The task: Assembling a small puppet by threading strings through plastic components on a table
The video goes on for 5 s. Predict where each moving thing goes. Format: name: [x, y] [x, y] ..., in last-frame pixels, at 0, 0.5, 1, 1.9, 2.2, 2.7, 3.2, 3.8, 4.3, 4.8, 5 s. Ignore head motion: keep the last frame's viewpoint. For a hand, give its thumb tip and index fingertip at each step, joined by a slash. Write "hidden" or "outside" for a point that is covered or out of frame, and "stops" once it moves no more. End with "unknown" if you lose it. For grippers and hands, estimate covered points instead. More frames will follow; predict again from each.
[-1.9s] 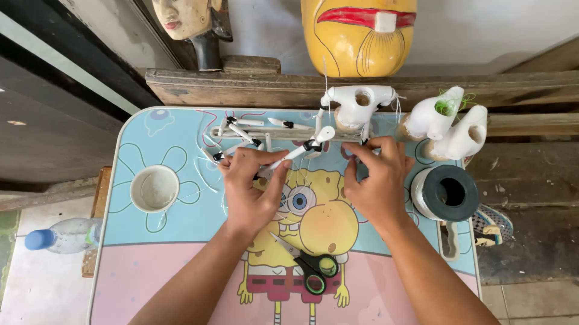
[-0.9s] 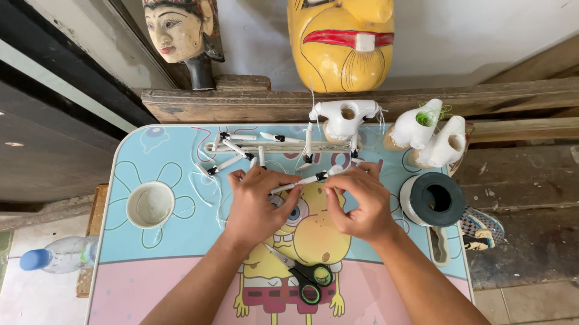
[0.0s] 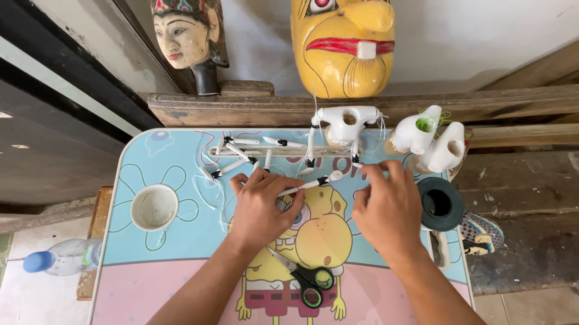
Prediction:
small white puppet hand piece: hidden hidden hidden [287, 185] [289, 190] [293, 198] stops
left hand: [300, 190]/[300, 187] [301, 189]/[300, 186] [303, 190]/[300, 185] [288, 189]/[298, 174] [296, 196]/[305, 183] [311, 199]/[309, 195] stops
right hand: [373, 187]/[365, 173] [356, 201]/[345, 190] [362, 194]/[343, 186] [337, 188]/[332, 186] [331, 186]/[326, 185] [324, 192]/[321, 195] [324, 193]/[322, 196] [322, 193]/[318, 195] stops

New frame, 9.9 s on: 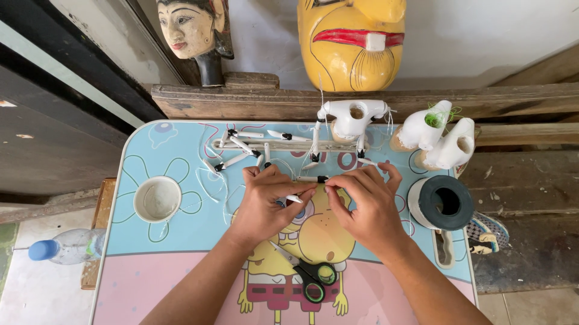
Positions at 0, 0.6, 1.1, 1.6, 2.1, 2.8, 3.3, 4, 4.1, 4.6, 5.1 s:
small white puppet hand piece: [295, 199] [295, 199] [295, 198] [296, 196] [296, 193] [300, 182] [315, 189] stops
left hand: [314, 191]/[316, 189] [315, 192]/[315, 191] [314, 193]/[316, 192] [314, 194]/[315, 194] [316, 194]/[312, 194] [289, 186]/[310, 178] [313, 195]/[319, 184] stops
right hand: [330, 184]/[329, 184] [328, 185]/[328, 185] [327, 186]/[327, 186] [327, 186]/[326, 187] [323, 190]/[323, 190] [328, 187]/[327, 188] [330, 190]/[329, 193] [327, 193]/[328, 195] [326, 192]/[328, 196] [327, 189]/[326, 190] [328, 189]/[327, 183]

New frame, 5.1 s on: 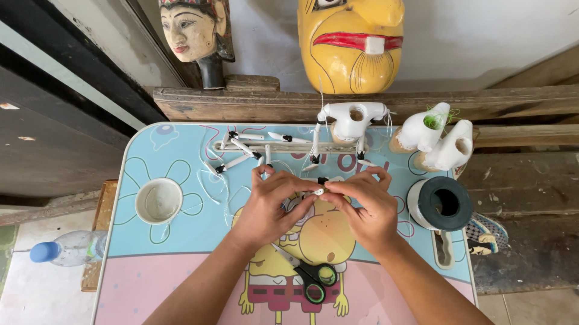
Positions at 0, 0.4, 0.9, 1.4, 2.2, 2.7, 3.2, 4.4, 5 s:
small white puppet hand piece: [318, 192] [316, 197] [318, 198] [309, 190] [306, 183] [305, 181] stops
thin white string: [323, 190] [324, 196] [322, 198] [319, 193] [320, 222] [320, 223] [321, 225] [335, 179] [333, 179]
left hand: [317, 198]/[320, 188] [318, 201]/[322, 194] [317, 199]/[320, 196] [308, 188]/[312, 185] [305, 183]/[308, 178] [304, 183]/[309, 178] [301, 182]/[302, 180] [300, 180]/[303, 175] [299, 180]/[303, 175]
right hand: [328, 191]/[327, 185] [324, 196]/[326, 190] [320, 200]/[322, 192] [326, 198]/[330, 192] [344, 233]/[350, 234] [329, 234]/[333, 226] [334, 234]/[342, 237] [362, 171]/[355, 170] [356, 173]/[348, 174]

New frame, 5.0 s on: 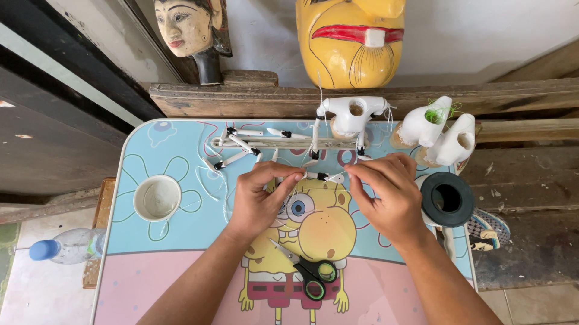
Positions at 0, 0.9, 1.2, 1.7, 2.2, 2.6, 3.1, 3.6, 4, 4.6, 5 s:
small white puppet hand piece: [303, 174] [302, 173] [302, 173] [303, 174] [303, 174] [306, 179] [308, 179] [304, 179] [289, 169] [276, 166] [273, 165]
thin white string: [333, 175] [321, 182] [312, 190] [307, 191] [316, 180] [315, 181] [318, 177] [320, 182] [321, 175] [328, 166] [331, 168]
left hand: [299, 176]/[303, 171] [298, 175]/[302, 168] [300, 173]/[302, 167] [299, 175]/[301, 174] [300, 175]/[303, 168] [302, 177]/[306, 173] [305, 180]/[308, 176] [303, 179]/[305, 173] [290, 166]/[294, 162] [276, 161]/[279, 156] [272, 158]/[275, 154]
right hand: [356, 169]/[348, 170] [341, 183]/[332, 169] [323, 211]/[309, 198] [308, 223]/[301, 201] [323, 197]/[320, 175] [326, 190]/[320, 179] [325, 189]/[323, 173] [324, 192]/[328, 165] [332, 184]/[333, 166] [353, 179]/[361, 159] [362, 177]/[369, 157]

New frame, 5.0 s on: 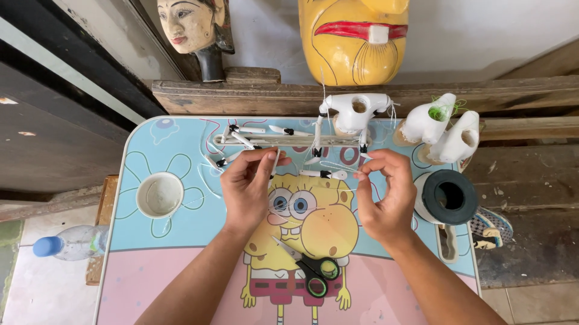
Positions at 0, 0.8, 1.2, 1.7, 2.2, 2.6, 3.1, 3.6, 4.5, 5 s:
small white puppet hand piece: [275, 162] [270, 160] [269, 159] [270, 158] [271, 159] [273, 159] [273, 160] [270, 157] [292, 175] [281, 168]
thin white string: [333, 165] [326, 150] [325, 160] [324, 158] [313, 159] [313, 158] [315, 157] [331, 147] [353, 177] [343, 177]
left hand: [274, 155]/[278, 152] [265, 151]/[270, 148] [264, 151]/[270, 148] [264, 152]/[269, 149] [266, 152]/[271, 149] [267, 153]/[272, 151] [267, 153]/[272, 151] [264, 152]/[269, 150] [288, 170]/[293, 172] [279, 162]/[284, 163]
right hand: [365, 175]/[372, 155] [360, 162]/[355, 162] [352, 168]/[349, 168] [350, 174]/[347, 175] [337, 190]/[324, 188] [329, 200]/[318, 195] [331, 198]/[322, 200] [380, 159]/[372, 157] [411, 191]/[412, 185] [412, 173]/[410, 168]

